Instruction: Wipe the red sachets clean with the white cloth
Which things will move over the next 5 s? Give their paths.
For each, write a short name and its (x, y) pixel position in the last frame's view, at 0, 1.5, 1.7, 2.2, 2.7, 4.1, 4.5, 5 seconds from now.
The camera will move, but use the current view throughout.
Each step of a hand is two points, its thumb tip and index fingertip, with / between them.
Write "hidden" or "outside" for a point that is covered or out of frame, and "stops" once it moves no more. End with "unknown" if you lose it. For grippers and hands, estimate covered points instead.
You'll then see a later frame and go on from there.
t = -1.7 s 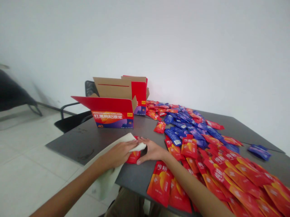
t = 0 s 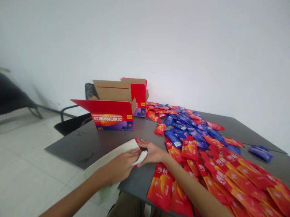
white cloth: (109, 162) (95, 159) (94, 161) (94, 162) (96, 166) (114, 167) (114, 168) (114, 170)
red sachet: (137, 151) (130, 153) (133, 145) (140, 140) (143, 154) (142, 157) stops
left hand: (131, 160)/(145, 151) (109, 157)/(114, 149) (109, 157)/(114, 150) (109, 159)/(115, 151) (117, 150)/(124, 141) (140, 162)/(148, 152) (140, 159)/(149, 151) (143, 164)/(152, 156)
right hand: (139, 169)/(133, 142) (124, 175)/(126, 144) (122, 161)/(125, 152) (141, 147)/(138, 138) (147, 152)/(146, 143) (146, 171)/(138, 146) (146, 171)/(139, 144) (147, 172)/(139, 143)

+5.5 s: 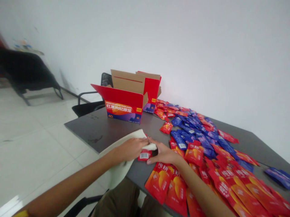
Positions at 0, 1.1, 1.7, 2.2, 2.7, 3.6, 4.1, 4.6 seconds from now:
left hand: (143, 151)/(151, 146) (143, 152)/(152, 148) (145, 155)/(152, 149) (145, 158)/(154, 152) (142, 149)/(150, 144) (144, 156)/(153, 151) (144, 155)/(152, 150) (141, 149)/(150, 144)

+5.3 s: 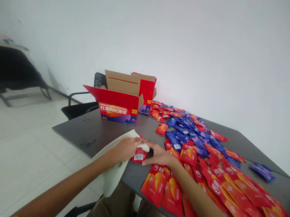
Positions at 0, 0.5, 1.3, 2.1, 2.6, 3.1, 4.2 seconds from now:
white cloth: (116, 154) (115, 155) (114, 158) (100, 152) (98, 150) (100, 149) (100, 146)
red sachet: (140, 152) (142, 155) hidden (139, 150) (137, 141) (144, 137) (221, 162)
left hand: (137, 151)/(144, 146) (138, 155)/(146, 150) (140, 159)/(148, 153) (118, 140)/(123, 134) (115, 144)/(120, 139) (115, 144)/(118, 138) (115, 142)/(114, 137)
right hand: (143, 168)/(140, 141) (143, 169)/(140, 141) (143, 170)/(140, 141) (140, 164)/(142, 139) (134, 155)/(134, 146) (146, 145)/(146, 143) (222, 162)/(221, 159)

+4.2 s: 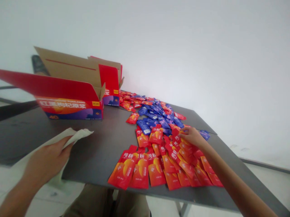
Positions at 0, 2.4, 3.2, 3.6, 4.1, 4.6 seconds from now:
white cloth: (48, 152) hidden (45, 156) (53, 165) (75, 156) (77, 153)
red sachet: hidden (144, 95) (109, 143) (108, 144) (110, 148) (109, 146)
right hand: (180, 134)/(180, 133) (145, 95)/(145, 94) (119, 135)/(111, 136) (109, 148)/(108, 131) (109, 154)/(108, 131) (109, 153)/(106, 134)

